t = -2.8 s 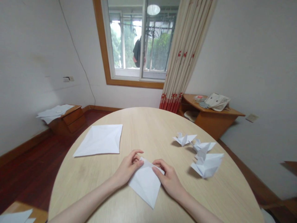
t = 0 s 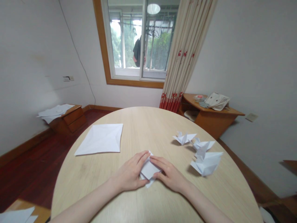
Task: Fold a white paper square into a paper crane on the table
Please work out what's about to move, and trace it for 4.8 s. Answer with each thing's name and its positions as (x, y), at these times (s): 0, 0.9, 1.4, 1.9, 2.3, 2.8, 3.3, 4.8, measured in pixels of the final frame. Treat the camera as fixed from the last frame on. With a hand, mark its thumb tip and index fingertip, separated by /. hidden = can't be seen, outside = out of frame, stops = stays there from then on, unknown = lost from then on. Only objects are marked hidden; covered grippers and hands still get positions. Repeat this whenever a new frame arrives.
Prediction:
white folded origami paper: (149, 170) (150, 168) (150, 166) (151, 166) (149, 165) stops
left hand: (147, 180)/(152, 154) (151, 183)/(147, 163) (150, 184)/(148, 159) (150, 185)/(149, 157) (149, 185)/(147, 158) (150, 185)/(150, 160) (149, 185)/(148, 159) (151, 182)/(144, 160)
right hand: (152, 175)/(147, 160) (164, 162)/(155, 158) (160, 160)/(156, 157) (163, 159)/(157, 160) (159, 160)/(154, 158) (154, 166)/(147, 160) (154, 164)/(148, 159) (158, 161)/(157, 164)

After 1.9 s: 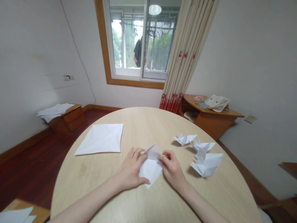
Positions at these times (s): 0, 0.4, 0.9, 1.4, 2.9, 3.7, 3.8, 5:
left hand: (150, 186)/(149, 158) (150, 186)/(148, 159) (150, 186)/(150, 161) (150, 186)/(148, 159) (151, 183)/(144, 161) (146, 176)/(146, 160) (145, 176)/(146, 160) (148, 175)/(143, 167)
right hand: (164, 160)/(157, 160) (160, 161)/(154, 158) (155, 166)/(147, 160) (155, 164)/(149, 159) (158, 162)/(157, 165) (161, 166)/(152, 165) (160, 167)/(153, 167) (157, 164)/(158, 168)

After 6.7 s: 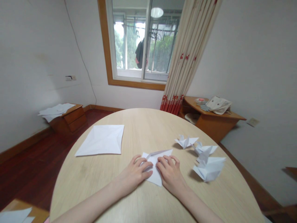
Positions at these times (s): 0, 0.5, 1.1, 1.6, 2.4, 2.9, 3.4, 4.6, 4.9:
white folded origami paper: (154, 166) (150, 167) (149, 166) (149, 168) (150, 168) (150, 168) (149, 169) stops
left hand: (150, 176)/(153, 173) (143, 175)/(145, 175) (146, 170)/(144, 170) (144, 170)/(149, 159) (147, 172)/(152, 161) (147, 174)/(152, 162) (148, 176)/(150, 169) (147, 172)/(146, 174) (148, 172)/(146, 174)
right hand: (159, 168)/(157, 167) (157, 170)/(154, 172) (158, 173)/(153, 174) (159, 170)/(153, 170) (156, 172)/(148, 160) (154, 174)/(149, 160) (153, 179)/(148, 163) (156, 171)/(156, 174) (155, 171)/(156, 173)

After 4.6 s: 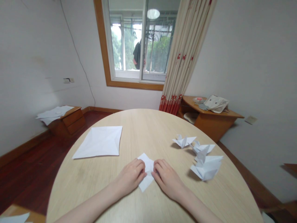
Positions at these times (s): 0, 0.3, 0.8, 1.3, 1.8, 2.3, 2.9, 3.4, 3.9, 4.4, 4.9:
left hand: (145, 173)/(144, 175) (146, 173)/(144, 175) (147, 172)/(145, 171) (145, 173)/(146, 171) (141, 173)/(145, 172) (142, 172)/(151, 170) (144, 177)/(152, 173) (148, 176)/(149, 173) (148, 175)/(146, 169) (146, 176)/(146, 168) (144, 171)/(148, 172)
right hand: (153, 171)/(154, 175) (153, 171)/(154, 174) (154, 171)/(154, 172) (157, 172)/(155, 172) (163, 175)/(159, 171) (161, 174)/(151, 164) (158, 173)/(146, 164) (156, 176)/(148, 170) (157, 176)/(148, 175) (160, 176)/(151, 178) (157, 184)/(147, 187)

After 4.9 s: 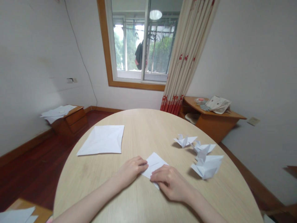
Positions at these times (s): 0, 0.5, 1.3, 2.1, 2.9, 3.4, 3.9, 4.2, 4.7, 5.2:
white folded origami paper: (153, 168) (152, 169) (152, 171) (151, 171) (152, 170) (153, 167) (155, 167) (154, 166) (151, 161) (152, 162)
left hand: (146, 169)/(149, 170) (143, 169)/(149, 170) (148, 170)/(148, 171) (146, 170)/(148, 169) (142, 173)/(149, 168) (137, 169)/(146, 169) (139, 166)/(145, 167) (140, 166)/(145, 166) (143, 169)/(145, 153) (149, 167)/(149, 168)
right hand: (158, 181)/(148, 184) (154, 177)/(150, 177) (154, 170)/(151, 174) (156, 169)/(153, 171) (157, 173)/(146, 169) (153, 178)/(147, 167) (148, 182)/(147, 168) (153, 177)/(147, 170) (157, 169)/(151, 168) (159, 167)/(155, 169)

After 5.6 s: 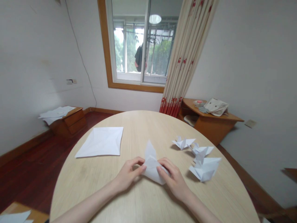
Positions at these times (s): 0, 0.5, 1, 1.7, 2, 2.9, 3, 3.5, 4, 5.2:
white folded origami paper: (152, 166) (151, 176) (149, 180) stops
left hand: (146, 166)/(147, 168) (146, 164)/(146, 165) (143, 168)/(143, 167) (142, 170)/(145, 166) (142, 172)/(146, 172) (143, 201)/(147, 170) (143, 200)/(147, 170) (144, 196)/(147, 172) (146, 181)/(147, 167) (150, 183)/(149, 168)
right hand: (158, 167)/(154, 169) (156, 167)/(153, 164) (152, 170)/(151, 165) (153, 171)/(147, 166) (153, 174)/(144, 167) (153, 203)/(147, 166) (153, 201)/(147, 166) (153, 198)/(146, 166) (153, 174)/(147, 167) (153, 165)/(152, 171)

